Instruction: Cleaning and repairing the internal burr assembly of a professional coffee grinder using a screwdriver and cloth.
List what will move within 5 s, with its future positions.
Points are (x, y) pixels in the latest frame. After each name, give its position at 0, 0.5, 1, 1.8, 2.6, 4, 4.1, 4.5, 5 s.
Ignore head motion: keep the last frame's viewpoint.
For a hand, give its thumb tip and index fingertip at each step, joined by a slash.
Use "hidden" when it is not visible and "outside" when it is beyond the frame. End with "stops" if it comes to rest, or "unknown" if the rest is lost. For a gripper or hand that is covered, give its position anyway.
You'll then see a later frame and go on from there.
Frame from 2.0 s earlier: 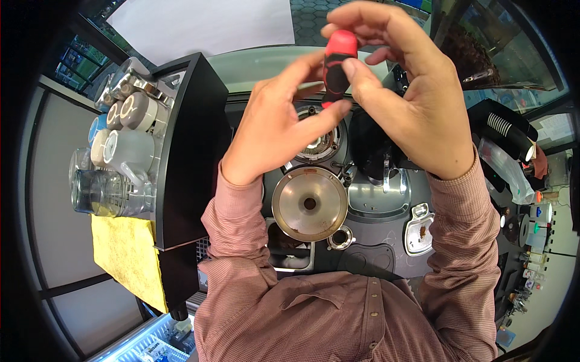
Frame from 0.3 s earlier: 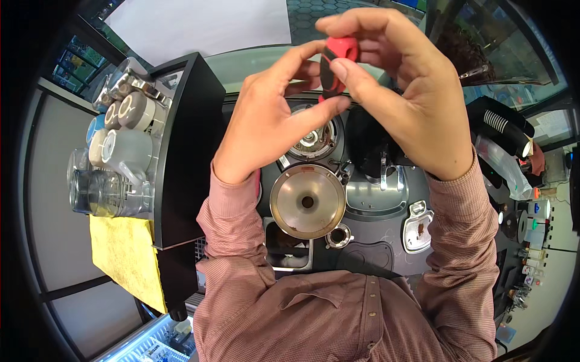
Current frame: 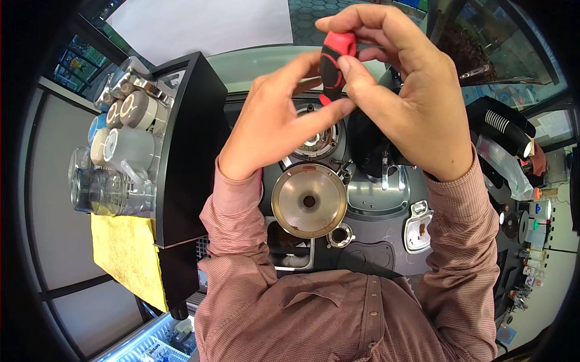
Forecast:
red and black screwdriver: (333, 72) (344, 60) (342, 63) (271, 62) (233, 98) (188, 132) (182, 136) (193, 134) (235, 125)
left hand: (347, 107)/(332, 66) (346, 108)/(338, 67) (349, 112)/(336, 68) (296, 90)/(282, 59) (270, 114)/(245, 79) (171, 136)/(169, 108) (169, 139)/(167, 111) (182, 137)/(175, 107) (263, 135)/(242, 96)
right hand: (342, 66)/(340, 28) (344, 70)/(345, 28) (346, 63)/(351, 28) (337, 133)/(336, 129) (324, 130)/(322, 123) (446, 230)/(447, 226) (434, 230)/(437, 228) (439, 221)/(440, 221) (460, 170)/(453, 161)

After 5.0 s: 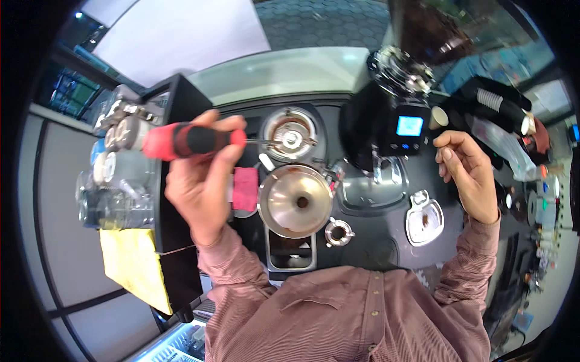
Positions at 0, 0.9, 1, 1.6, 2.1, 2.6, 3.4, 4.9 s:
red and black screwdriver: (207, 139) (239, 102) (240, 101) (255, 87) (282, 72) (266, 79) (257, 82) (250, 91)
left hand: (233, 145)/(209, 113) (262, 135)/(244, 103) (264, 134)/(247, 101) (274, 125)/(255, 88) (290, 105)/(273, 69) (283, 112)/(261, 73) (277, 114)/(255, 79) (266, 123)/(252, 98)
right hand: (445, 151)/(436, 142) (252, 114)/(223, 86) (252, 114)/(225, 84) (261, 97)/(241, 66) (294, 65)/(273, 36) (275, 79)/(253, 46) (265, 83)/(244, 51) (254, 80)/(220, 62)

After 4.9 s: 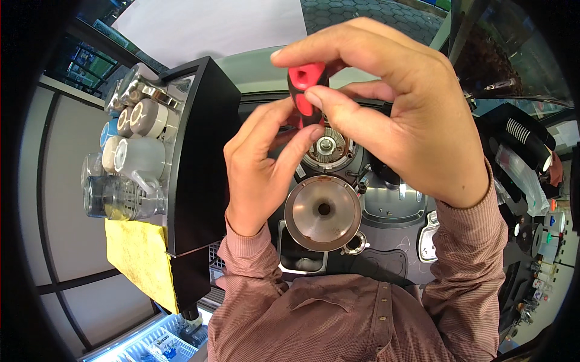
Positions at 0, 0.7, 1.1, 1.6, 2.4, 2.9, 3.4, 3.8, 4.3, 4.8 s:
red and black screwdriver: (305, 94) (335, 91) (340, 98) (349, 71) (326, 91) (328, 95) (337, 86) (328, 86) (339, 75) (334, 82)
left hand: (312, 130)/(300, 99) (332, 134)/(326, 101) (342, 136)/(332, 103) (351, 121)/(334, 93) (327, 139)/(320, 112) (340, 134)/(322, 118) (336, 140)/(329, 113) (344, 124)/(329, 96) (347, 127)/(332, 101) (334, 134)/(327, 103)
right hand: (322, 88)/(286, 56) (343, 94)/(323, 57) (361, 106)/(328, 60) (319, 81)/(313, 39) (321, 106)/(309, 51) (337, 106)/(315, 51) (341, 102)/(325, 50) (333, 103)/(314, 52) (341, 97)/(322, 48) (341, 83)/(325, 35)

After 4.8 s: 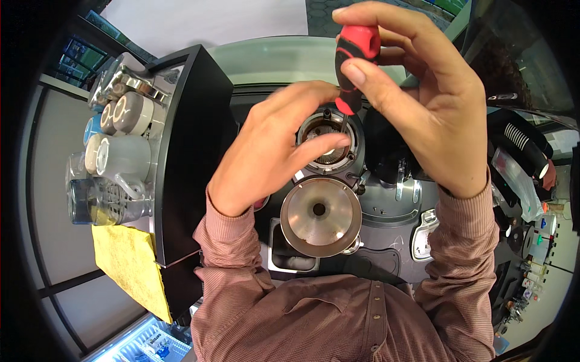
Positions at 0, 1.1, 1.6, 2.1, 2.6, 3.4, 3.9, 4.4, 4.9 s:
red and black screwdriver: (351, 77) (348, 81) (357, 96) (373, 122) (392, 99) (373, 110) (376, 128) (373, 129) (339, 130)
left hand: (338, 133)/(332, 99) (311, 128)/(305, 105) (312, 125)/(308, 108) (307, 119)/(308, 106) (309, 122)/(309, 109) (308, 118)/(308, 107) (323, 129)/(314, 105) (312, 120)/(312, 109) (314, 121)/(313, 107)
right hand: (357, 79)/(344, 21) (348, 89)/(346, 23) (368, 102)/(350, 32) (375, 84)/(384, 48) (363, 91)/(366, 95) (369, 112)/(373, 71) (416, 115)/(383, 81) (421, 128)/(385, 108) (370, 166)/(342, 125)

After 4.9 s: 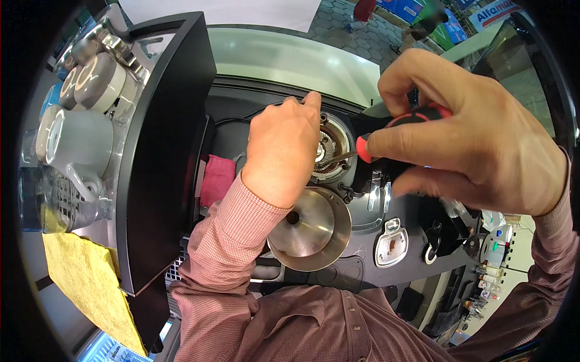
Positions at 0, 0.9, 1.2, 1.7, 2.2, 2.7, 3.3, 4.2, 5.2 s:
red and black screwdriver: (373, 145) (378, 138) (372, 142) (396, 121) (406, 122) (392, 101) (398, 111) (390, 100) (386, 97)
left hand: (301, 126)/(303, 111) (312, 133)/(301, 112) (310, 133)/(299, 111) (303, 126)/(305, 112) (316, 119)/(310, 88) (364, 151)/(355, 63) (364, 161)/(359, 82) (363, 153)/(343, 50) (360, 153)/(343, 60)
right hand: (399, 185)/(380, 141) (364, 148)/(350, 115) (414, 161)/(381, 133) (386, 151)/(383, 81) (417, 138)/(428, 84) (414, 122)/(416, 67) (418, 134)/(423, 69) (386, 134)/(417, 62) (418, 114)/(423, 62)

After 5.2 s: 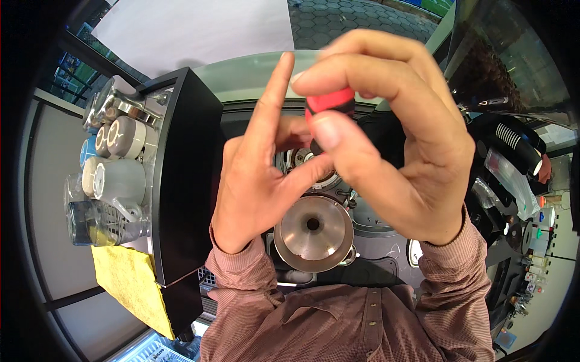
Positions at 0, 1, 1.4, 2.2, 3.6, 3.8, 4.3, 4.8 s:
red and black screwdriver: (328, 107) (321, 111) (326, 112) (259, 134) (271, 270) (311, 299) (355, 313) (425, 321)
left hand: (334, 161)/(297, 80) (332, 155)/(280, 57) (330, 166)/(277, 64) (296, 160)/(191, 81) (290, 283)/(241, 230) (330, 303)/(307, 262) (360, 312)/(371, 298) (402, 321)/(424, 316)
right hand: (346, 118)/(320, 69) (319, 144)/(331, 55) (342, 132)/(323, 61) (337, 162)/(337, 155) (443, 245)/(443, 242) (434, 242)/(435, 240) (457, 254)/(447, 258) (400, 300)/(405, 283)

